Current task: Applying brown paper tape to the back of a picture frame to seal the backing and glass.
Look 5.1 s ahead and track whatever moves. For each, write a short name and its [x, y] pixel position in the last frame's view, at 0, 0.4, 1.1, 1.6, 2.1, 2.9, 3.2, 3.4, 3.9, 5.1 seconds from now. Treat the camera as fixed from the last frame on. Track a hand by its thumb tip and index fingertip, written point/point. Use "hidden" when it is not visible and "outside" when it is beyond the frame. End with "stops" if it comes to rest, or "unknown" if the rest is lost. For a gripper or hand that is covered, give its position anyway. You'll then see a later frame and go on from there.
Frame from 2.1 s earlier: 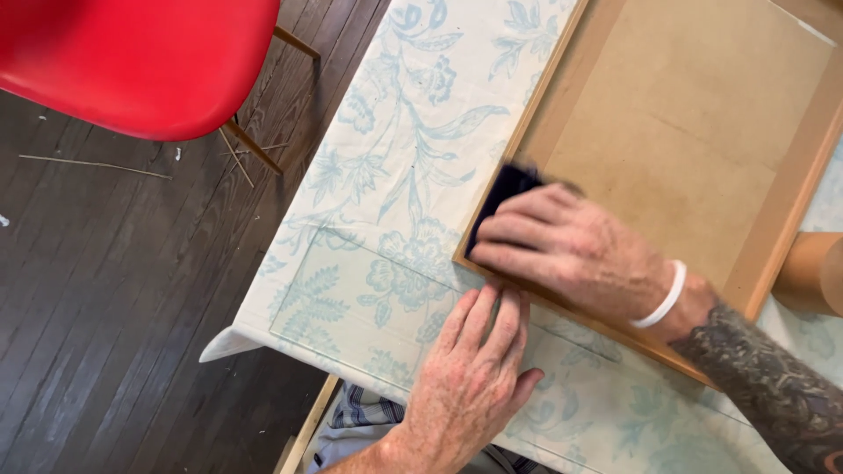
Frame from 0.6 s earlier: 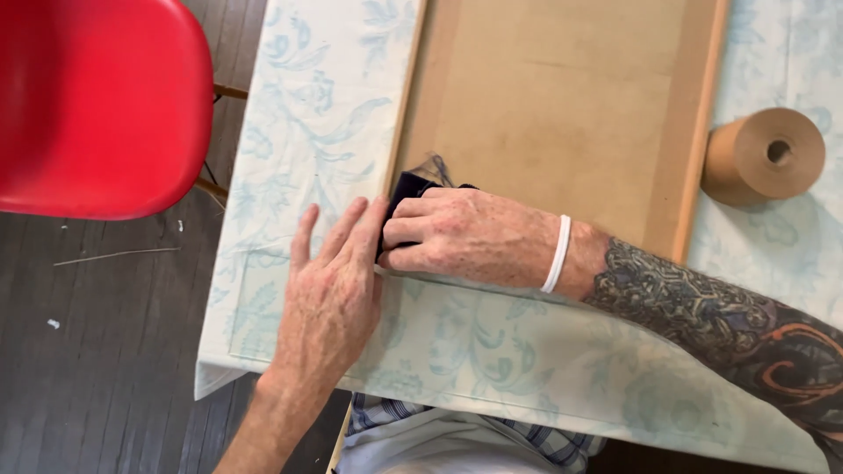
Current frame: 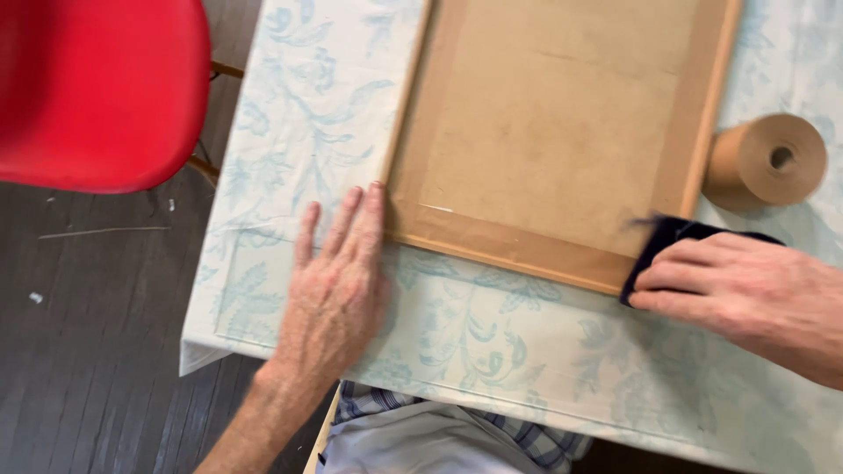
dark navy cloth: [672, 241] [416, 149] [490, 172] [655, 213] [426, 136] [703, 218] [706, 206] [720, 190] [751, 227] [676, 204]
left hand: [373, 261]/[373, 193] [390, 272]/[381, 234] [394, 270]/[391, 231] [401, 279]/[403, 235] [402, 274]/[396, 233] [405, 291]/[396, 248] [470, 303]/[465, 257] [589, 358]/[604, 305] [567, 326]/[583, 281] [579, 347]/[577, 281]
right hand: [690, 309]/[636, 303] [400, 217]/[382, 211] [482, 234]/[461, 233] [644, 267]/[614, 271] [389, 214]/[395, 219] [680, 279]/[685, 296] [681, 283]/[661, 275] [715, 264]/[672, 243] [722, 273]/[695, 249] [665, 282]/[661, 287]

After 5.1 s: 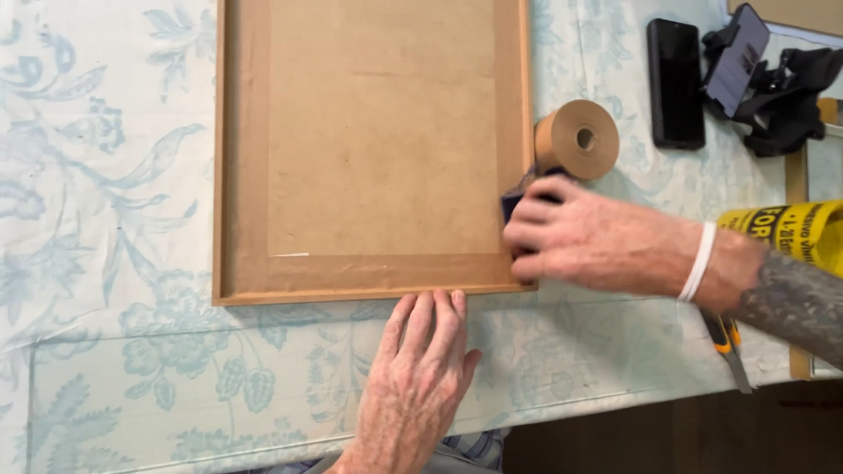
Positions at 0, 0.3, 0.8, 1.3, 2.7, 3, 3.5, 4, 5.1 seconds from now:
dark navy cloth: [522, 198] [527, 186] [528, 212] [300, 233] [369, 283] [511, 275] [389, 228] [210, 220] [570, 219]
left hand: [476, 351]/[456, 291] [470, 352]/[451, 292] [483, 368]/[448, 297] [488, 365]/[465, 310] [273, 323]/[224, 233] [275, 329]/[224, 231] [224, 307]/[186, 214] [226, 304]/[162, 199] [271, 279]/[232, 223]
right hand: [531, 269]/[528, 275] [523, 264]/[520, 262] [536, 267]/[517, 275] [320, 297]/[313, 293] [291, 319]/[283, 312] [477, 304]/[456, 288] [393, 281]/[371, 266] [211, 299]/[201, 288] [557, 276]/[531, 269]

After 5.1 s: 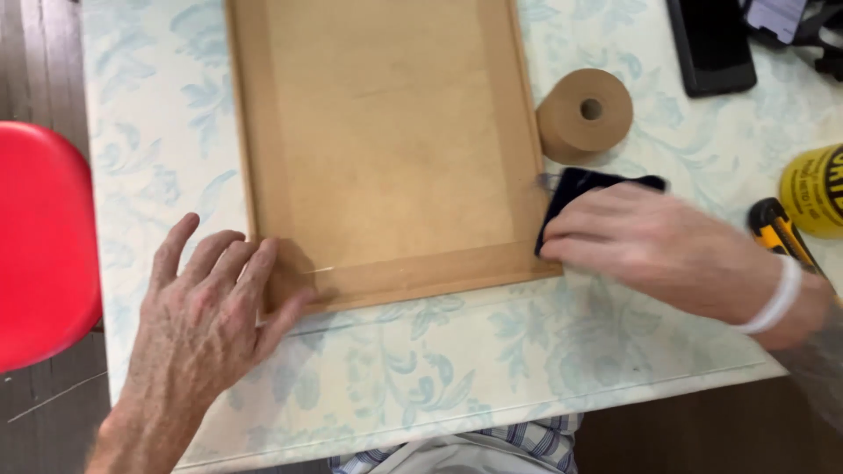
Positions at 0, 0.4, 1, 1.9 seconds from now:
dark navy cloth: [580, 195] [671, 221] [657, 204] [711, 171]
left hand: [308, 288]/[269, 245] [494, 259]/[526, 245] [524, 241]/[541, 243] [551, 257]/[561, 228]
right hand: [579, 255]/[549, 251] [663, 260]/[661, 245] [644, 249]/[640, 232] [704, 238]/[715, 207]

